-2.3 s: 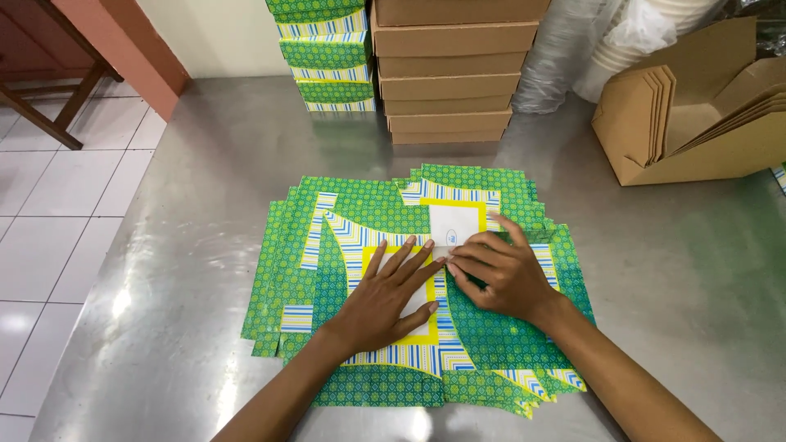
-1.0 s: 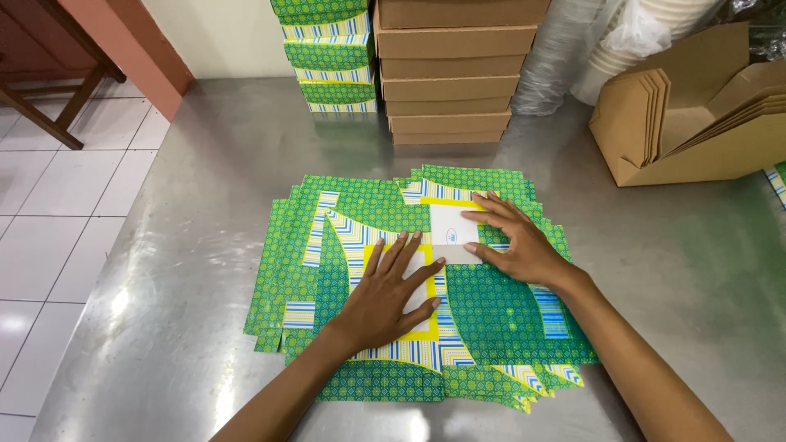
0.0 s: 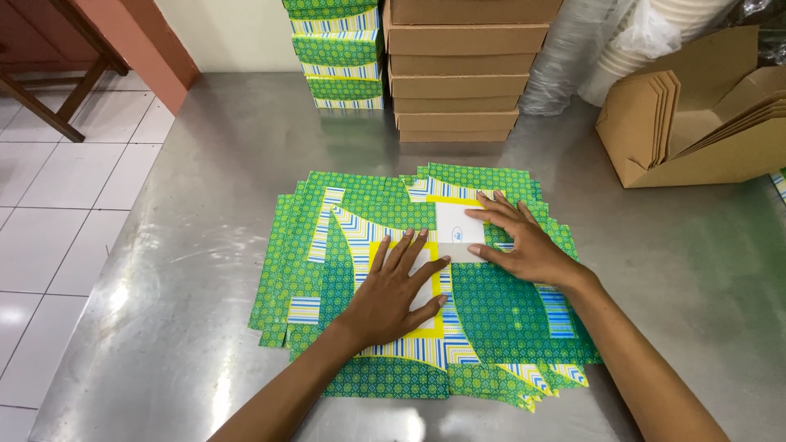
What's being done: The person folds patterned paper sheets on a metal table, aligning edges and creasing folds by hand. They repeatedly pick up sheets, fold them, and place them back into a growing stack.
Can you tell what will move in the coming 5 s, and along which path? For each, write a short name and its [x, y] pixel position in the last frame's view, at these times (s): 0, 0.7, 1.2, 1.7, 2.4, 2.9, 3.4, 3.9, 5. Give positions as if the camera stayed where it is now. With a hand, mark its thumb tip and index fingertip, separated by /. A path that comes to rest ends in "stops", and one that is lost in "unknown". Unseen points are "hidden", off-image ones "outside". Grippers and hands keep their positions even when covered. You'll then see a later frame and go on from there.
right hand: [470, 247]/[465, 215] [464, 245]/[463, 213] [462, 250]/[464, 214] [457, 259]/[463, 214] [459, 252]/[464, 214] [459, 252]/[463, 214] [458, 253]/[464, 215] [460, 252]/[462, 215] [483, 234]/[483, 235]

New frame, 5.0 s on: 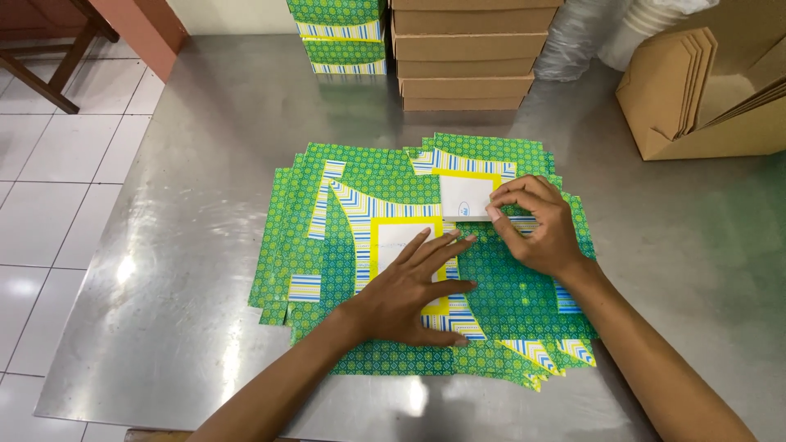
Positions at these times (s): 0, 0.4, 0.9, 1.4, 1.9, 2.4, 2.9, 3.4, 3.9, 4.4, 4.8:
left hand: [468, 347]/[474, 292] [471, 349]/[475, 295] [479, 343]/[481, 309] [460, 294]/[466, 262] stops
right hand: [492, 209]/[491, 211] [487, 208]/[482, 209] [488, 207]/[484, 209] [465, 280]/[467, 199] [467, 321]/[479, 195] [457, 311]/[487, 187] [456, 313]/[483, 192] [456, 311]/[477, 194] [463, 312]/[469, 203] [458, 309]/[464, 210] [466, 309]/[467, 212]

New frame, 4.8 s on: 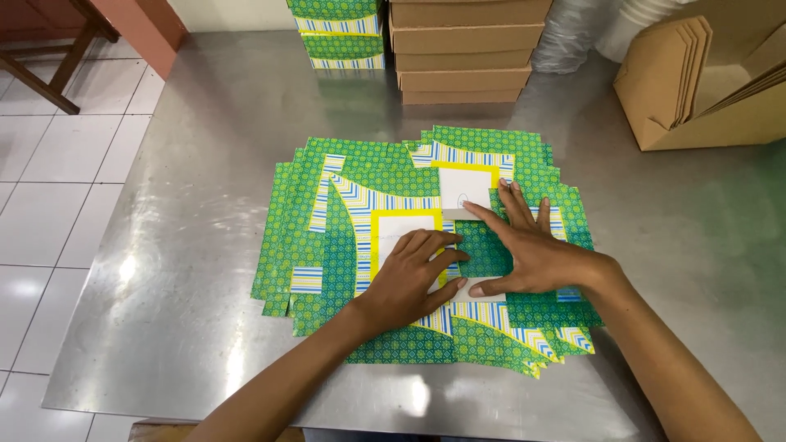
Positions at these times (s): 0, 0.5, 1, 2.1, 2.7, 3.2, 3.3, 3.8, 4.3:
green patterned paper box sheet: [456, 257] [456, 257] [456, 257] [456, 256] [456, 256] [456, 257] [458, 257] [466, 254] [472, 260]
left hand: [461, 281]/[466, 259] [460, 280]/[466, 259] [460, 280]/[466, 260] [458, 279]/[466, 260] [455, 275]/[465, 259] [456, 276]/[463, 252] [456, 277]/[461, 252] [471, 316]/[477, 304] [475, 287]/[485, 282]
right hand: [467, 299]/[467, 204] [464, 295]/[466, 204] [462, 295]/[465, 204] [459, 293]/[464, 204] [461, 273]/[463, 202] [466, 235]/[461, 215] [473, 225]/[462, 213] [490, 198]/[480, 189] [499, 212]/[475, 198]

